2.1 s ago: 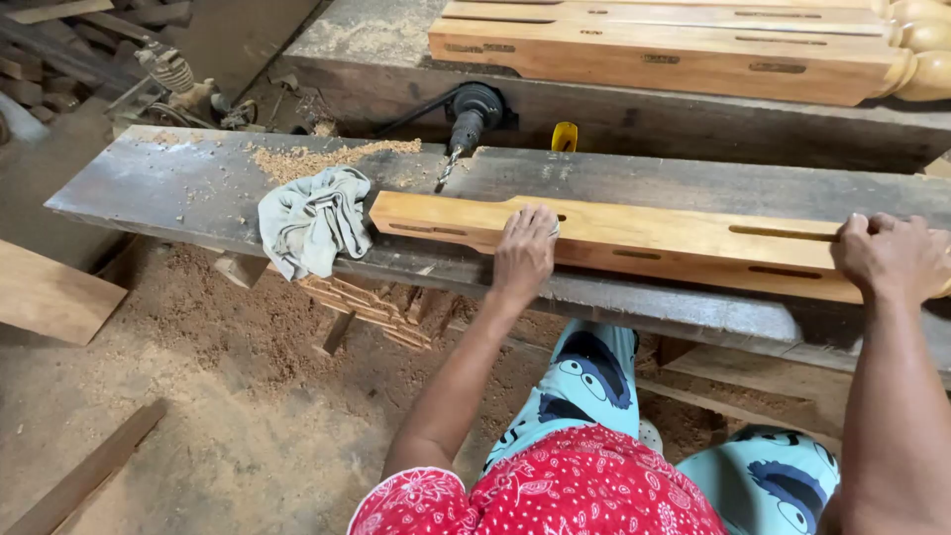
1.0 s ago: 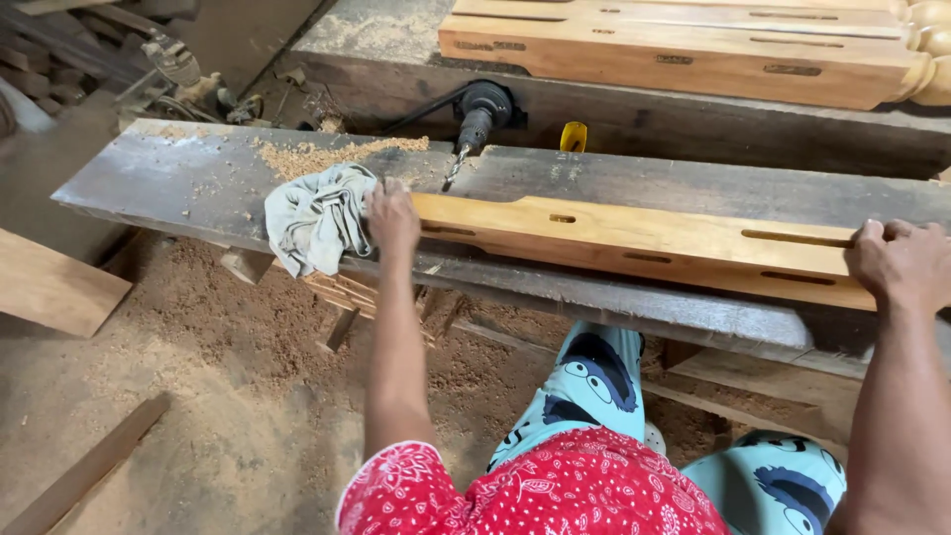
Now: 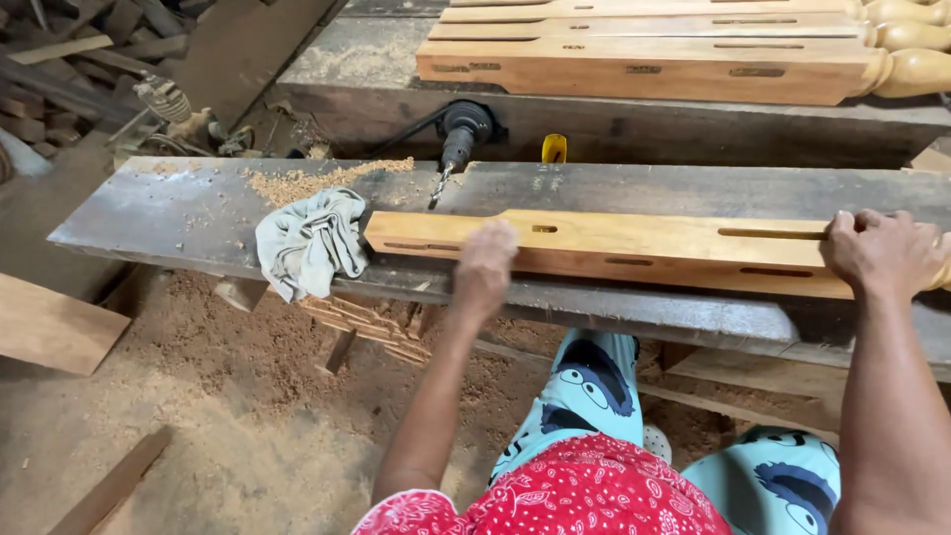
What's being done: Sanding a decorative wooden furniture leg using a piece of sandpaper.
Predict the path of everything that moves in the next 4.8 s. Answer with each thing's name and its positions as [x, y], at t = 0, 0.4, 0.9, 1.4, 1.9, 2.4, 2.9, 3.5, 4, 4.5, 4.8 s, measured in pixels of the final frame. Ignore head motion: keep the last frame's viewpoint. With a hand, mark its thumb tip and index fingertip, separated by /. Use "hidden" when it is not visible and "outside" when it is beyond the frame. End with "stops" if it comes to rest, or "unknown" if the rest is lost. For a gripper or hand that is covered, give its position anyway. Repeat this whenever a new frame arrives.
small folded piece of sandpaper: hidden hidden hidden hidden hidden [553, 241] hidden hidden [586, 234] [374, 214] hidden
left hand: [500, 246]/[506, 228] [377, 221]/[375, 222] [564, 232]/[574, 219] [452, 224]/[454, 213] [443, 216]/[441, 214] [542, 240]/[545, 224] [397, 219]/[392, 208] [401, 217]/[415, 218] [577, 234]/[578, 216] [385, 218]/[383, 223] [496, 223]/[500, 215]

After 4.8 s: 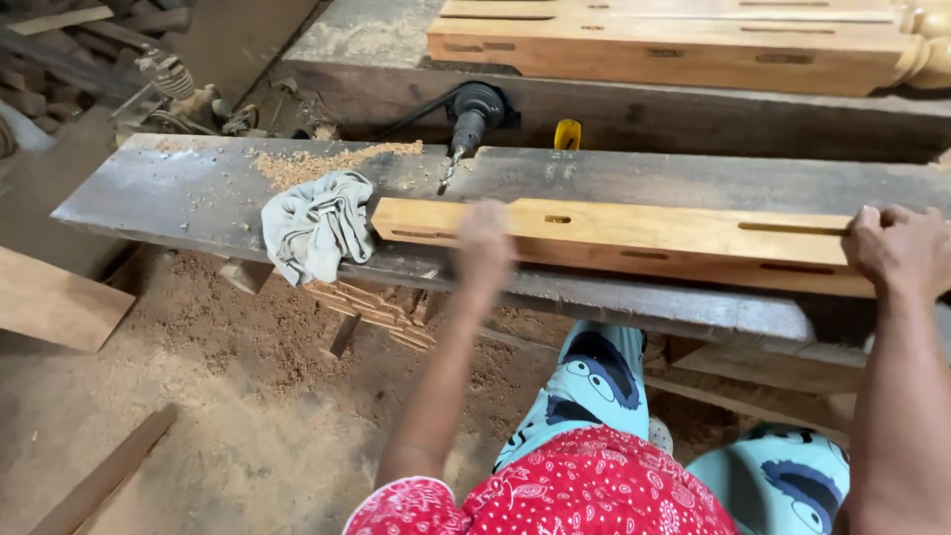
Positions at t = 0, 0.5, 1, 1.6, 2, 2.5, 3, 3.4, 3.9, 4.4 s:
left hand: [499, 217]/[503, 209] [454, 219]/[453, 204] [545, 213]/[546, 210] [510, 219]/[515, 199] [567, 240]/[569, 240] [463, 213]/[473, 214] [537, 242]/[538, 233] [429, 210]/[421, 198] [640, 233]/[643, 242] [427, 198]/[426, 195]

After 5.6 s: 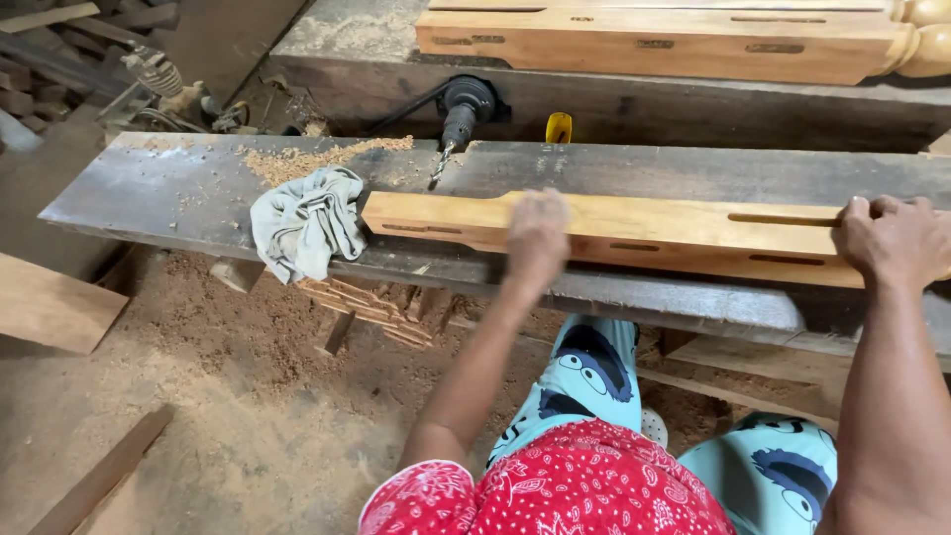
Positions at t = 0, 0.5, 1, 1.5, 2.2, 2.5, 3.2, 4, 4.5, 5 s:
wooden furniture leg with slots and turned end: [663, 236] [664, 234] [666, 235] [667, 238] [668, 242] [666, 240] [704, 240] stops
left hand: [553, 214]/[551, 189] [405, 195]/[402, 185] [485, 217]/[483, 196] [372, 206]/[363, 200] [548, 240]/[550, 221] [415, 199]/[407, 189] [439, 191]/[433, 184] [433, 194]/[429, 184] stops
right hand: [863, 213]/[868, 215] [859, 210]/[864, 215] [860, 210]/[871, 214] [857, 203]/[869, 209] [849, 211]/[851, 217] [853, 203]/[882, 182] [547, 250]/[557, 209] [916, 265]/outside [725, 260]/[768, 226] [518, 253]/[515, 217]

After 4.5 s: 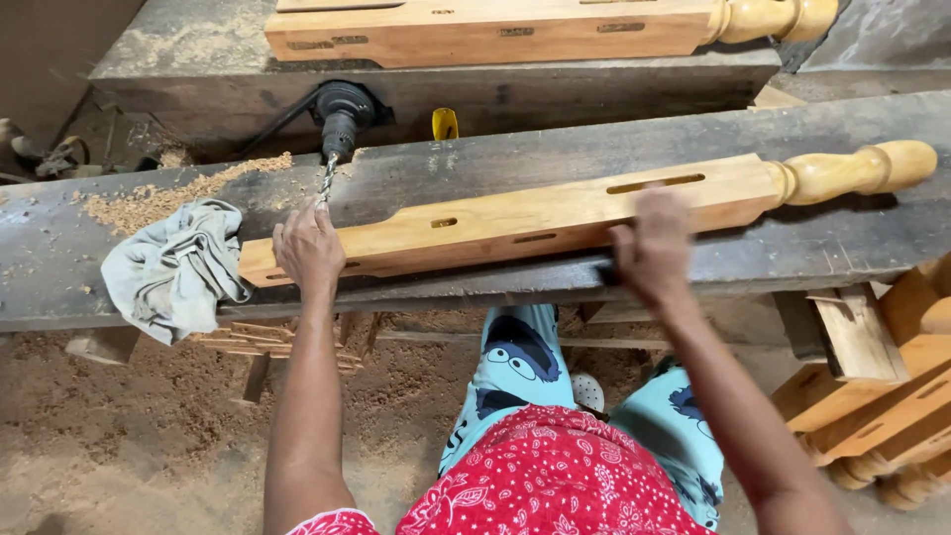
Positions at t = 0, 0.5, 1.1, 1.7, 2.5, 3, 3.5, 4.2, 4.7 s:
wooden furniture leg with slots and turned end: [590, 215] [589, 215] [575, 226] [608, 232] [593, 224] [591, 225] [592, 222] [577, 229] [574, 230]
small folded piece of sandpaper: hidden hidden [289, 211] [306, 195] [339, 212] [411, 208] [387, 221] [417, 206] [274, 223]
left hand: [322, 208]/[315, 200] [318, 209]/[311, 199] [279, 213]/[300, 221] [305, 198]/[309, 205] [346, 221]/[343, 207] [414, 210]/[410, 218] [384, 217]/[390, 223] [414, 205]/[409, 207] [286, 225]/[279, 231]
right hand: [614, 227]/[642, 190] [425, 257]/[414, 221] [354, 278]/[318, 245] [509, 251]/[495, 207] [389, 260]/[396, 208] [421, 258]/[454, 207] [420, 255]/[456, 214] [431, 248]/[441, 162] [423, 257]/[411, 203]

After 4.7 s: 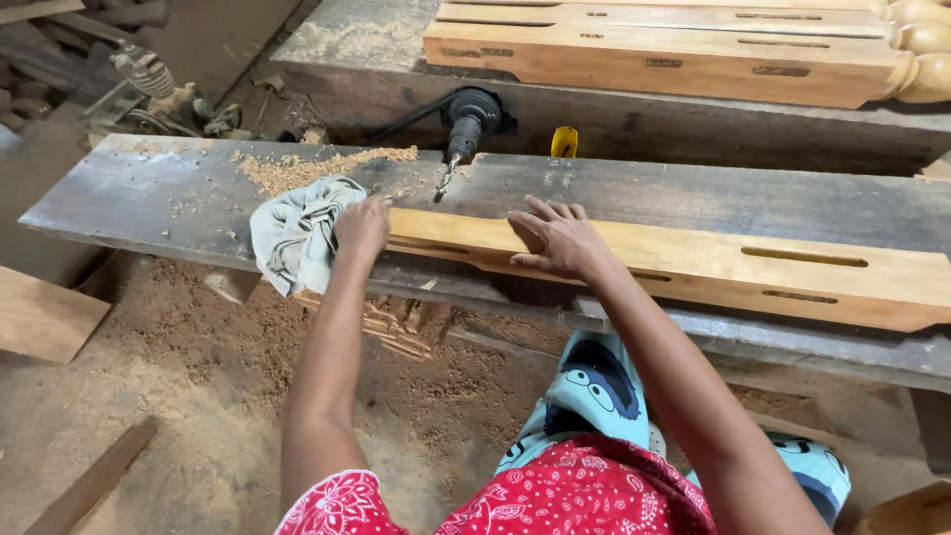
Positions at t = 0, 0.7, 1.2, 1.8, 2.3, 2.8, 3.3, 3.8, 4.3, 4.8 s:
wooden furniture leg with slots and turned end: [672, 267] [669, 265] [664, 266] [663, 265] [673, 267] [678, 267] [712, 276] [699, 285] [698, 270] [693, 259]
small folded piece of sandpaper: [382, 204] [398, 203] [412, 211] [508, 193] [433, 185] [435, 193] [457, 195] [444, 201] [447, 174] [472, 184]
left hand: [392, 207]/[384, 211] [401, 205]/[397, 195] [416, 208]/[408, 213] [513, 187]/[512, 196] [434, 191]/[435, 194] [438, 198]/[436, 195] [456, 200]/[456, 192] [441, 201]/[440, 196] [447, 170]/[447, 168] [478, 186]/[477, 174]
right hand: [510, 262]/[511, 209] [473, 257]/[462, 213] [485, 255]/[482, 221] [497, 256]/[534, 196] [466, 258]/[485, 219] [470, 266]/[497, 232] [666, 283]/[718, 228] [684, 292]/[713, 250] [679, 252]/[725, 253] [673, 230]/[700, 212]

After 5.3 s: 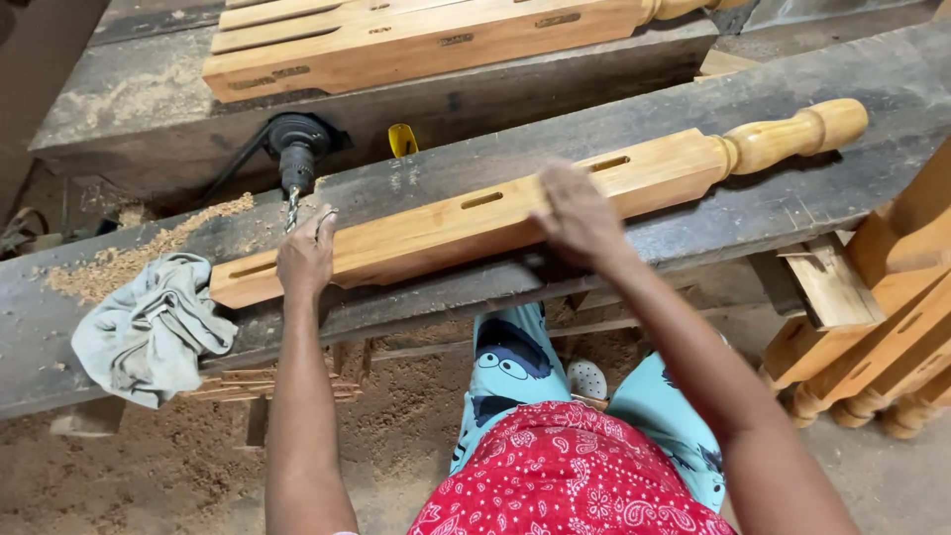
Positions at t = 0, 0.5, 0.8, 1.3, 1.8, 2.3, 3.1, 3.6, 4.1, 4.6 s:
wooden furniture leg with slots and turned end: [544, 207] [543, 206] [548, 205] [546, 213] [524, 216] [537, 210] [549, 199] [533, 200] [524, 209] [513, 210]
small folded piece of sandpaper: [322, 217] [325, 214] [326, 212] hidden hidden hidden [542, 204] [519, 211] hidden hidden
left hand: [333, 216]/[328, 206] [332, 210]/[329, 212] [331, 207]/[331, 211] [494, 214]/[502, 204] [288, 278]/[283, 259] [222, 287]/[227, 283] [549, 205]/[524, 155] [429, 150]/[428, 156] [439, 158]/[434, 170] [443, 166]/[432, 185]
right hand: [529, 211]/[546, 165] [678, 164]/[683, 134] [692, 164]/[694, 141] [668, 141]/[712, 137] [660, 145]/[677, 145] [653, 139]/[674, 141] [574, 245]/[555, 173] [523, 216]/[512, 188] [548, 206]/[542, 192] [584, 187]/[580, 189]

